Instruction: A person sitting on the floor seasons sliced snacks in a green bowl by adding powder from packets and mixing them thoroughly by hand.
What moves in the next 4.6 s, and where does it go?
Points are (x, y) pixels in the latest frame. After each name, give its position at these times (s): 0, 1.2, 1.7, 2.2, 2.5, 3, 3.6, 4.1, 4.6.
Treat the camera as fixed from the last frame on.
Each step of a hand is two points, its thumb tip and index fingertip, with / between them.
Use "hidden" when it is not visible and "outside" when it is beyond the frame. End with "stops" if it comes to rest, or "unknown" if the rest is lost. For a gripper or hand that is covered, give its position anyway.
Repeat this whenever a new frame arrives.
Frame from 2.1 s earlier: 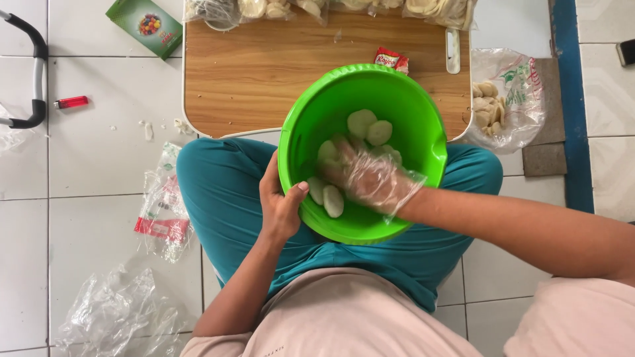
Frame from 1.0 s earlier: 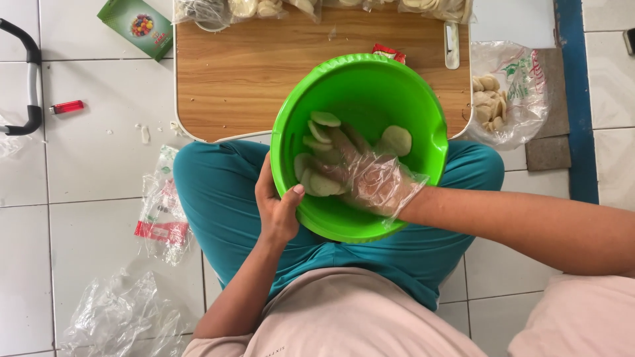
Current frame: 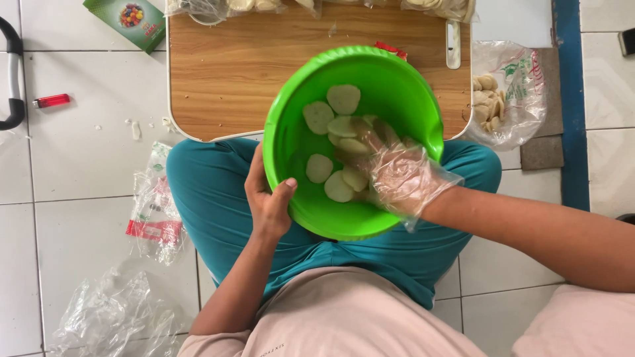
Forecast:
green plastic bowl: (353, 143) (357, 155) (362, 155) (352, 145) (355, 153) (358, 159) (362, 156) (348, 151) (357, 156)
bunch of pale round snack slices: (339, 142) (342, 174) (336, 153) (346, 147) (349, 147) (340, 169) (349, 158) (336, 165) (341, 156)
left hand: (296, 178)/(274, 131) (297, 182)/(282, 137) (303, 182)/(283, 136) (292, 180)/(272, 136) (299, 180)/(280, 137) (306, 183)/(290, 142) (306, 183)/(292, 143) (292, 181)/(275, 140) (300, 183)/(286, 145)
right hand: (347, 190)/(341, 148) (352, 204)/(341, 158) (322, 204)/(303, 163) (346, 211)/(340, 165) (345, 169)/(340, 147) (328, 169)/(317, 152) (327, 207)/(325, 157) (343, 185)/(332, 157) (366, 146)/(366, 123)

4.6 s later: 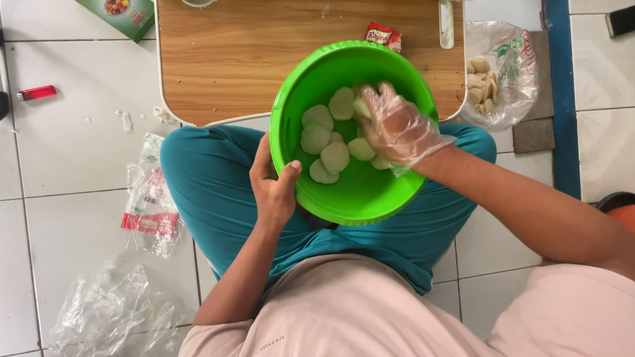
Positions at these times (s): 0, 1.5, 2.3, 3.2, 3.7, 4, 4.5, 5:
green plastic bowl: (354, 133) (360, 146) (362, 148) (340, 137) (351, 146) (359, 148) (344, 135) (369, 151)
bunch of pale round snack slices: (337, 137) (329, 150) (351, 138) (333, 154) (338, 153) (329, 154) (337, 150) (340, 172)
left hand: (298, 161)/(282, 123) (302, 174)/(285, 136) (306, 178)/(287, 139) (277, 179)/(262, 141) (287, 180)/(276, 147) (295, 182)/(282, 146) (279, 176)/(260, 138) (304, 179)/(290, 144)
right hand: (362, 125)/(361, 102) (311, 197)/(299, 143) (364, 153)/(359, 131) (346, 201)/(331, 149) (334, 166)/(330, 118) (318, 178)/(307, 152) (343, 205)/(333, 152) (331, 178)/(320, 135)

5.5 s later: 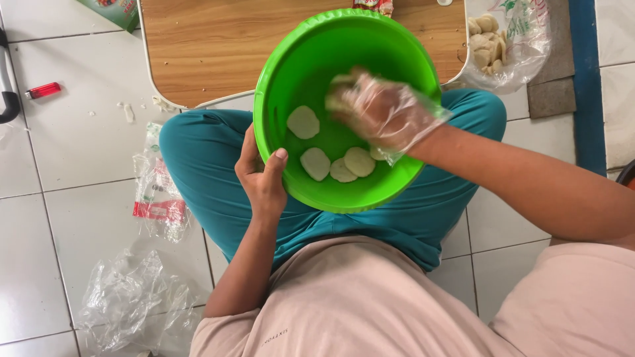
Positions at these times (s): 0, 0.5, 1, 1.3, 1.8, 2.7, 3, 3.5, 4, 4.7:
green plastic bowl: (347, 111) (345, 106) (341, 105) (332, 96) (338, 106) (327, 96) (334, 101) (347, 99) (327, 89) (304, 94)
bunch of pale round snack slices: (337, 141) (326, 119) (311, 120) (334, 103) (332, 110) (326, 122) (325, 119) (317, 114) (350, 118) (301, 105)
left hand: (282, 148)/(266, 113) (287, 145)/(266, 113) (281, 142)/(261, 111) (270, 137)/(259, 109) (282, 143)/(269, 114) (263, 138)/(258, 114) (273, 141)/(263, 110) (281, 136)/(274, 110) (261, 127)/(255, 101) (242, 118)/(235, 93)
right hand: (335, 116)/(330, 103) (337, 110)/(332, 82) (307, 143)/(289, 107) (361, 100)/(336, 74) (340, 101)/(324, 70) (326, 148)/(333, 96) (335, 138)/(320, 99) (309, 162)/(287, 109) (360, 92)/(337, 68) (397, 89)/(400, 70)

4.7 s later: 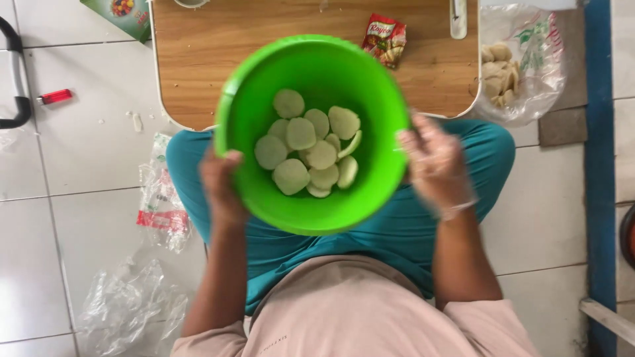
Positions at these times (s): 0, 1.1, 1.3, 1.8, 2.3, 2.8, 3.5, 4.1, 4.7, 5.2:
green plastic bowl: (312, 135) (337, 103) (347, 101) (353, 125) (350, 83) (350, 88) (325, 115) (281, 85) (327, 42) (327, 42)
red seasoning packet: (384, 41) (384, 41) (384, 41) (384, 41) (384, 41) (384, 41) (384, 41) (383, 37) outside (332, 63)
bunch of pale round snack slices: (309, 145) (330, 100) (330, 104) (342, 132) (338, 88) (338, 98) (313, 127) (290, 94) (328, 82) (328, 82)
left hand: (249, 158)/(243, 131) (244, 139)/(256, 109) (257, 139)/(265, 106) (270, 134)/(285, 119) (262, 106)/(279, 95) (274, 126)/(278, 117) (260, 149)/(259, 129) (219, 129)/(216, 107) (315, 109)/(277, 64) (314, 75)/(309, 78)
right hand: (406, 133)/(409, 113) (446, 119)/(443, 97) (451, 116)/(448, 90) (451, 107)/(450, 92) (456, 103)/(461, 76) (443, 97)/(448, 69) (332, 133)/(319, 102) (377, 38)/(405, 57) outside (337, 76)/(349, 73)

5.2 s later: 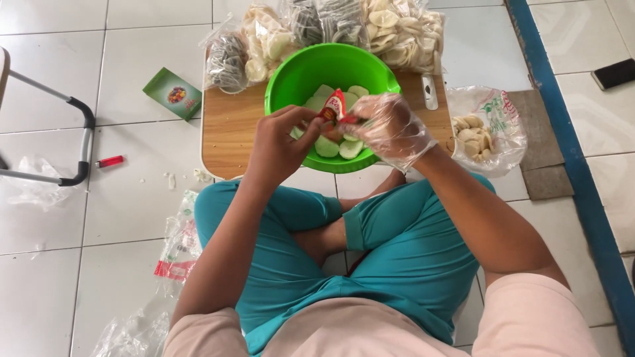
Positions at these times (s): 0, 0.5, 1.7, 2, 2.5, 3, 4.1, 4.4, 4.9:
red seasoning packet: (334, 112) (332, 121) (314, 103) (316, 118) (347, 120) (339, 110) (309, 110) (305, 101) (335, 110)
left hand: (323, 121)/(320, 124) (327, 128)/(320, 140) (308, 114)/(303, 127) (311, 121)/(308, 131) (342, 132)/(339, 141) (339, 125)/(332, 132) (304, 120)/(296, 132) (302, 115)/(298, 128) (326, 115)/(325, 124)
right hand: (339, 124)/(347, 121) (350, 130)/(359, 138) (332, 111)/(336, 100) (322, 133)/(328, 122) (350, 138)/(359, 129) (345, 131)/(358, 125) (318, 117)/(334, 116) (330, 101)/(338, 102) (346, 104)/(352, 110)

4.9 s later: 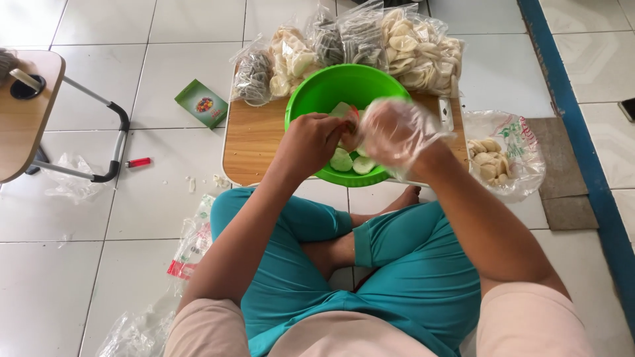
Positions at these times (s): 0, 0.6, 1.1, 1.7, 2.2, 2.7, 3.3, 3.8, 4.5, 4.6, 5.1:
green plastic bowl: (349, 125) (349, 125) (349, 125) (350, 133) (326, 165) (351, 202) (343, 185) (349, 167) (355, 176) (359, 178) (348, 170)
red seasoning packet: (350, 125) (370, 128) (340, 122) hidden hidden (388, 132) hidden hidden hidden hidden hidden
bunch of pale round snack slices: (348, 149) (348, 149) (348, 149) (343, 142) (334, 168) (331, 198) (340, 184) (335, 171) (342, 190) (341, 189) (349, 182)
left hand: (341, 130)/(340, 138) (367, 136)/(365, 140) (335, 129)/(337, 132) (308, 166)/(289, 140) (269, 178)/(265, 172) (299, 215)/(284, 192) (275, 175)/(271, 153) (276, 179)/(267, 155) (294, 197)/(278, 173) (299, 198)/(283, 174) (289, 192)/(269, 172)
right hand: (362, 120)/(367, 127) (376, 146)/(378, 151) (361, 121)/(367, 126) (429, 139)/(438, 148) (391, 156)/(391, 143) (413, 177)/(412, 168) (413, 170)/(407, 164) (416, 164)/(415, 153) (342, 165)/(341, 154) (319, 177)/(322, 155) (349, 173)/(343, 153)

